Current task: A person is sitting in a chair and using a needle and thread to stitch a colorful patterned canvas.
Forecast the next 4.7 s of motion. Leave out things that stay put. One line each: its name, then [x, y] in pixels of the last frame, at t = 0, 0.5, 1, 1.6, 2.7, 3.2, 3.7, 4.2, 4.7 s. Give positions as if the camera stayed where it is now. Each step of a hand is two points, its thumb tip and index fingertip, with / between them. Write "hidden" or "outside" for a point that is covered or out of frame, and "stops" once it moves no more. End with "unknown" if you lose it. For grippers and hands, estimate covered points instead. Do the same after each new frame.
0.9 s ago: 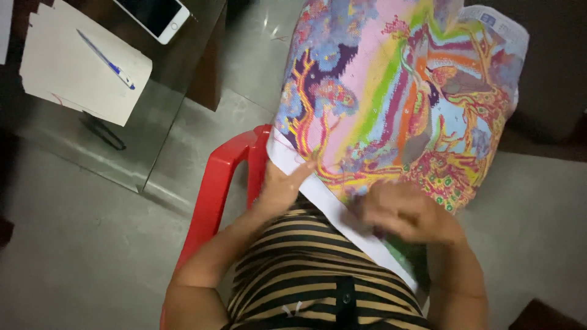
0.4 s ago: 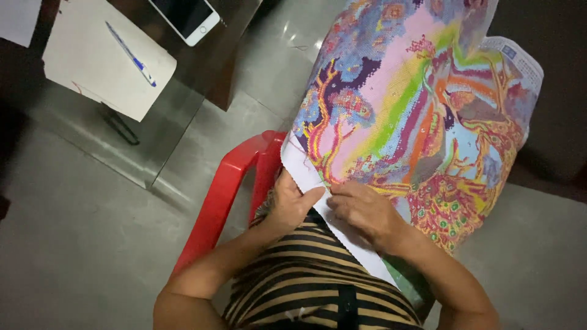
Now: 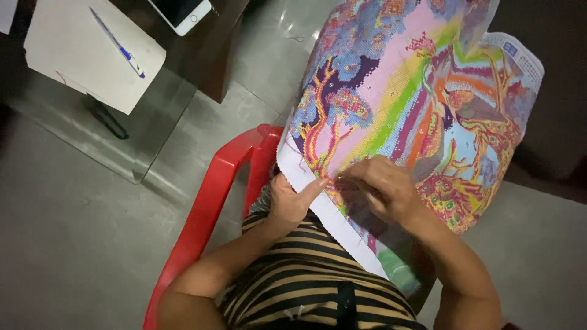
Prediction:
sewing needle with pink thread: [334, 178] [328, 174] [327, 172] [325, 173] [330, 172] [333, 170] [320, 170] [368, 298] [453, 115]
left hand: [328, 183]/[318, 164] [324, 179]/[318, 167] [322, 180]/[317, 169] [320, 183]/[314, 173] [326, 180]/[322, 168] [325, 179]/[322, 161] [323, 165]/[320, 148] [328, 170]/[326, 149] [329, 176]/[323, 149]
right hand: [355, 185]/[343, 177] [342, 175]/[336, 176] [342, 176]/[334, 175] [333, 173]/[327, 173] [339, 175]/[336, 179] [342, 178]/[338, 174] [322, 189]/[320, 185] outside [487, 123]/[507, 119]

